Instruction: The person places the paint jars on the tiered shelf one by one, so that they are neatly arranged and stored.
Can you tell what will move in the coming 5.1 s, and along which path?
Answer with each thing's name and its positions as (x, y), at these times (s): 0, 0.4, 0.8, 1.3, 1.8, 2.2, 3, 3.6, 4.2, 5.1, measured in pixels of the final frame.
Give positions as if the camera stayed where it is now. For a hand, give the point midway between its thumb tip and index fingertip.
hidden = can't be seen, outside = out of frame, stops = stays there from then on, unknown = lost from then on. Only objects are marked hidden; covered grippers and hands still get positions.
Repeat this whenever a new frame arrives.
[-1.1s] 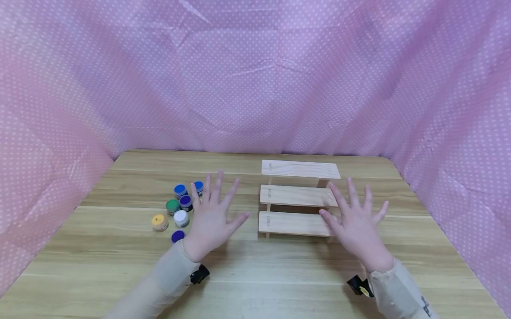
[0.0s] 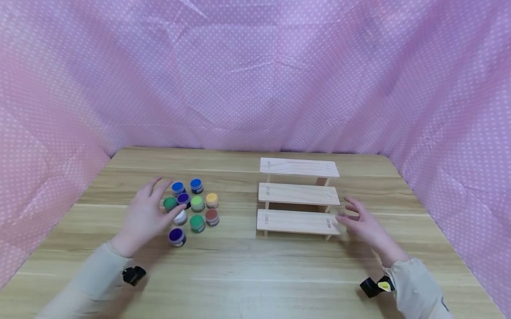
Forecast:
yellow paint jar: (157, 221) (157, 221) (157, 221) (157, 221) (156, 220) (157, 220) (156, 209) (182, 201) (211, 198) (259, 183)
left hand: (174, 197) (161, 199) (164, 200) (160, 209) (157, 219) (158, 220) (156, 206) (178, 200) (206, 195) (259, 182)
right hand: (341, 208) (333, 219) stops

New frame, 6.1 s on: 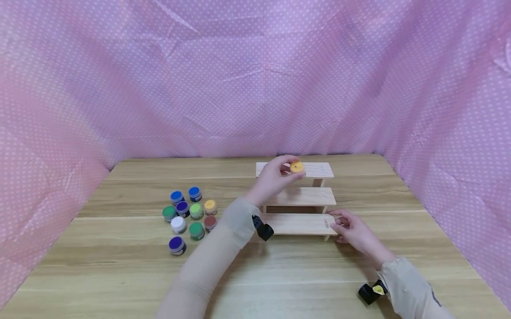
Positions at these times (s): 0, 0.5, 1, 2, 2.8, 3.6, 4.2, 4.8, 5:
yellow paint jar: (297, 169) (312, 168) (316, 165) stops
left hand: (302, 168) (316, 168) (321, 164) (318, 164) (316, 160) (317, 161) (318, 161) (317, 152) (317, 147)

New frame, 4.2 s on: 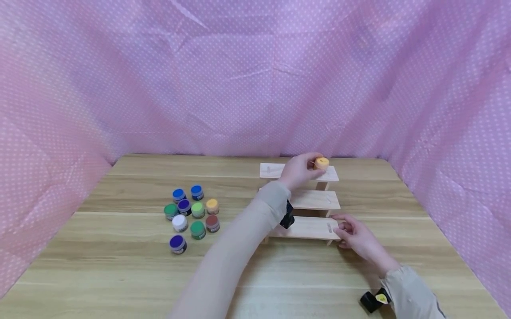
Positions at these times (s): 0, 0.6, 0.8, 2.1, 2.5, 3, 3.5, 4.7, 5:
left hand: (324, 164) (323, 154) (324, 149) (228, 177) (198, 184) (174, 197) (168, 220) (176, 245) (176, 246)

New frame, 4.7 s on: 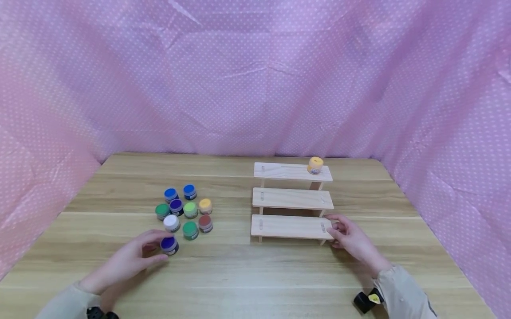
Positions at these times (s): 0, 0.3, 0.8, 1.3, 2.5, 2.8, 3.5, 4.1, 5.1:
dark purple paint jar: (169, 245) (169, 246) (170, 247) (169, 248) (171, 221) (185, 215) (220, 198) (249, 190) (274, 185)
left hand: (169, 248) (169, 249) (169, 250) (168, 250) (169, 219) (182, 214) (217, 196) (246, 188) (274, 183)

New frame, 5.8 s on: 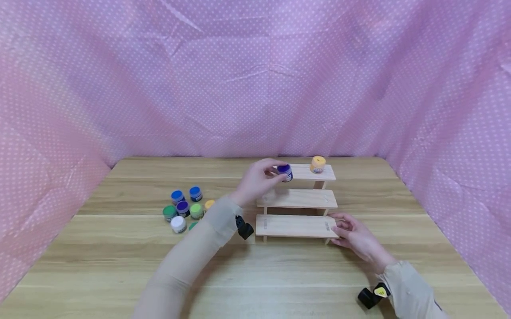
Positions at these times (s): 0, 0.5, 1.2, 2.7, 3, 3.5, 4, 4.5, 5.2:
dark purple paint jar: (284, 173) (293, 169) (300, 164) stops
left hand: (286, 172) (297, 167) (304, 163) (302, 164) (301, 165) (298, 161) (294, 154) (264, 161) (220, 179)

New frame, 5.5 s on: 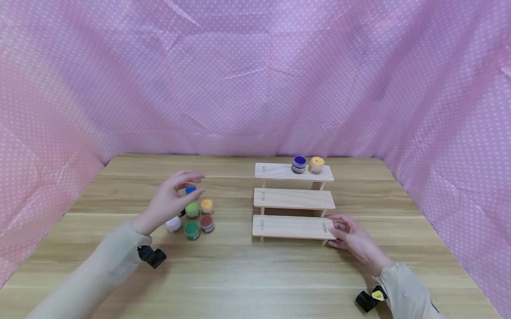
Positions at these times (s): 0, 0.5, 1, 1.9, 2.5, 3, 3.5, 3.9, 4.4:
left hand: (201, 184) (184, 198) (189, 218) (190, 236) (191, 235) (191, 235) (190, 233) (191, 234) (190, 229)

